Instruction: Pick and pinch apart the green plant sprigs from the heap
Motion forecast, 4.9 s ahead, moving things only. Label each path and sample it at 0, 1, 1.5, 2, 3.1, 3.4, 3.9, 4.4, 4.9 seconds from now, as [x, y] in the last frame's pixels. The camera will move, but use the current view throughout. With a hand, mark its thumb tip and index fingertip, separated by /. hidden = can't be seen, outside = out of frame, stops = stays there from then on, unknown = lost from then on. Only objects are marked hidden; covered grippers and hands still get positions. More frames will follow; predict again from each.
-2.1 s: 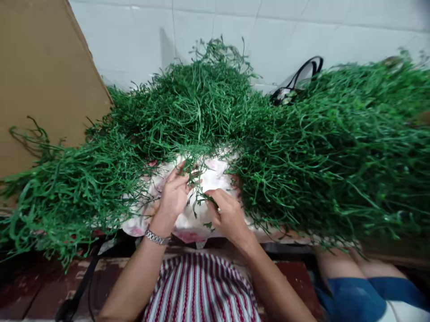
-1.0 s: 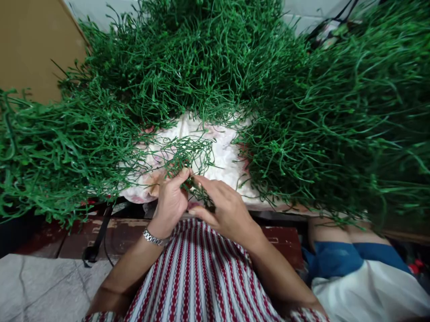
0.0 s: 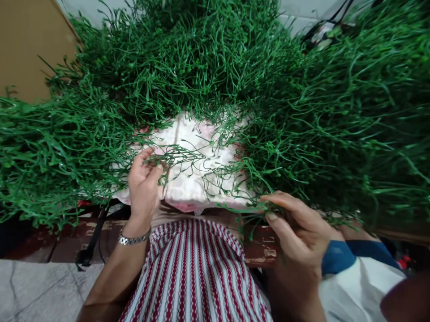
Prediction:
branched green sprig: [250, 209] [214, 216] [188, 209] [186, 200] [195, 209] [197, 215] [196, 220] [182, 226] [200, 207]
left hand: [166, 164]/[155, 151] [194, 209]/[214, 204] [181, 209]/[192, 209] [176, 199]/[178, 204] [192, 208]/[193, 204] [190, 207]/[194, 210] [191, 210]/[196, 217] [180, 214]/[185, 224] [193, 203]/[197, 200]
right hand: [268, 211]/[264, 199] [242, 209]/[232, 199] [194, 209]/[185, 204] [202, 203]/[197, 202] [197, 207]/[195, 205] [199, 218]/[193, 203] [198, 218]/[201, 215] [213, 224]/[214, 229] [196, 209]/[196, 199]

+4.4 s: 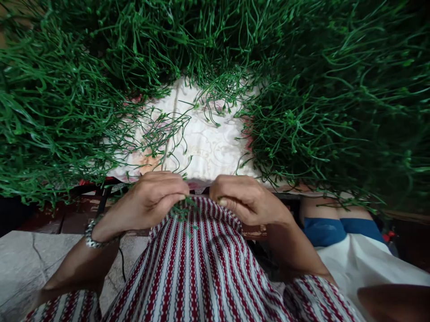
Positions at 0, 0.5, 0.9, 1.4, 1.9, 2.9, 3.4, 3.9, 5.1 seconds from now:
branched green sprig: [183, 206] [204, 186] [201, 201] [199, 192] [197, 184] [197, 203] [189, 200] [194, 193] [196, 184]
handful of green buds: hidden hidden hidden [220, 169] hidden hidden [215, 184] hidden [219, 175]
left hand: [181, 193]/[186, 204] [195, 181]/[200, 179] [191, 192]/[196, 205] [197, 179]/[200, 180] [191, 186]/[195, 176] [193, 191]/[191, 198] [187, 186]/[184, 193] [189, 186]/[191, 193] [187, 174]/[189, 167]
right hand: [218, 204]/[218, 209] [199, 188]/[199, 177] [208, 202]/[212, 205] [213, 176]/[208, 171] [199, 186]/[201, 183] [201, 196]/[201, 198] [207, 190]/[206, 195] [195, 190]/[195, 192] [204, 176]/[203, 175]

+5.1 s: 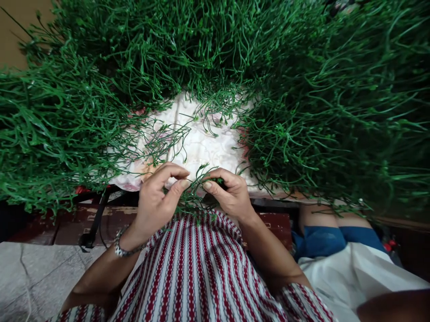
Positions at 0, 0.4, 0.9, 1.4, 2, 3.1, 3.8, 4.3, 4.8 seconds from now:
branched green sprig: [196, 191] [195, 192] [191, 193] [195, 193] [194, 198] [190, 189] [181, 192] [191, 192] [190, 212]
handful of green buds: [218, 182] [216, 185] [209, 185] [228, 170] [206, 193] [205, 187] [201, 188] [205, 190] [208, 187]
left hand: [188, 181]/[190, 174] [187, 184]/[191, 182] [185, 183]/[184, 185] [187, 183]/[187, 185] [190, 182]/[186, 186] [189, 181]/[189, 174] [182, 181]/[178, 182] [192, 193]/[188, 194] [187, 209]/[175, 218]
right hand: [203, 183]/[203, 182] [201, 186]/[200, 188] [195, 188]/[194, 191] [212, 172]/[207, 168] [189, 198]/[197, 201] [192, 186]/[191, 185] [186, 196]/[188, 188] [193, 192]/[192, 190] [199, 209]/[198, 219]

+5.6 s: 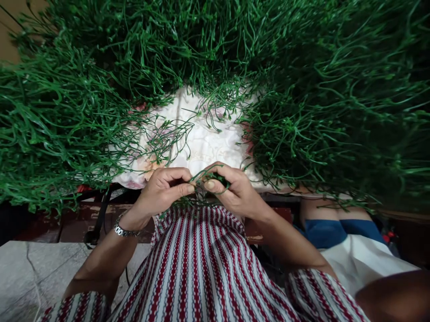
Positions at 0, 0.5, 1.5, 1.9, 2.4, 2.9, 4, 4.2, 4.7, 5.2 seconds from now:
branched green sprig: [198, 190] [199, 209] [191, 180] [189, 184] [191, 185] [194, 178] [189, 174] [189, 170] [198, 174] [213, 168]
handful of green buds: [219, 180] [217, 178] [213, 174] [205, 184] [204, 199] [304, 179] [238, 185] [241, 179] [227, 172] [228, 167]
left hand: [196, 187]/[189, 193] [187, 203]/[187, 218] [198, 167]/[191, 169] [194, 165]/[188, 170] [194, 152]/[189, 159] [194, 151]/[190, 158] [190, 136]/[177, 140] [201, 140]/[188, 146] [199, 149]/[191, 165] [209, 173]/[206, 161]
right hand: [205, 184]/[202, 183] [197, 212]/[208, 215] [198, 176]/[197, 173] [196, 181]/[197, 189] [197, 200]/[204, 213] [286, 175]/[279, 179] [220, 193]/[222, 191] [224, 179]/[233, 173] [210, 176]/[210, 180] [211, 164]/[214, 170]

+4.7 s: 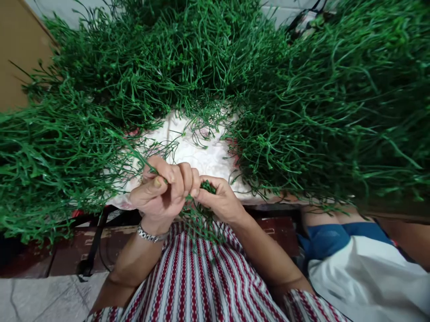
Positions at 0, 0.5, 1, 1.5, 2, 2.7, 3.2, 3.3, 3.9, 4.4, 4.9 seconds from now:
branched green sprig: [178, 192] [197, 183] [184, 191] [196, 201] [187, 191] [190, 186] [183, 192] [172, 188] [165, 190] [169, 195] [175, 185]
handful of green buds: [208, 187] [211, 182] [252, 188] hidden hidden hidden hidden hidden hidden hidden hidden
left hand: [169, 174]/[168, 185] [193, 189]/[190, 178] [176, 179]/[171, 176] [186, 184]/[181, 180] [181, 176]/[175, 173] [186, 186]/[185, 182] [176, 193]/[176, 192] [172, 190]/[176, 185] [162, 198]/[167, 197] [164, 200]/[170, 199] [167, 189]/[168, 191]
right hand: [192, 192]/[194, 195] [195, 180]/[199, 186] [237, 182]/[241, 185] outside [287, 177]/[284, 165] [200, 188]/[198, 195] [196, 182]/[197, 192] [194, 179]/[193, 185] [190, 188]/[187, 188] [188, 195]/[182, 196] [194, 191]/[195, 180]

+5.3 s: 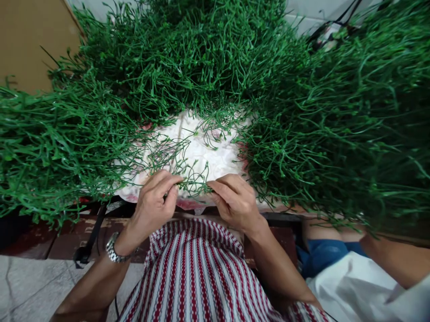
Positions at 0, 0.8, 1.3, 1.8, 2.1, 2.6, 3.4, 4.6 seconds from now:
branched green sprig: [192, 182] [194, 189] [190, 191] [194, 198] [193, 191] [200, 201] [200, 207] [196, 215]
left hand: [174, 188]/[184, 183] [190, 192]/[191, 195] [183, 190]/[183, 187] [193, 194]/[191, 196] [191, 187]/[188, 187] [197, 197]/[194, 198] [195, 204]/[199, 209] [186, 209]/[191, 219]
right hand: [212, 192]/[207, 187] [200, 209]/[207, 168] [199, 195]/[196, 178] [200, 196]/[193, 196] [204, 195]/[199, 195] [204, 207]/[203, 192] [204, 207]/[203, 209] [199, 217]/[210, 221]

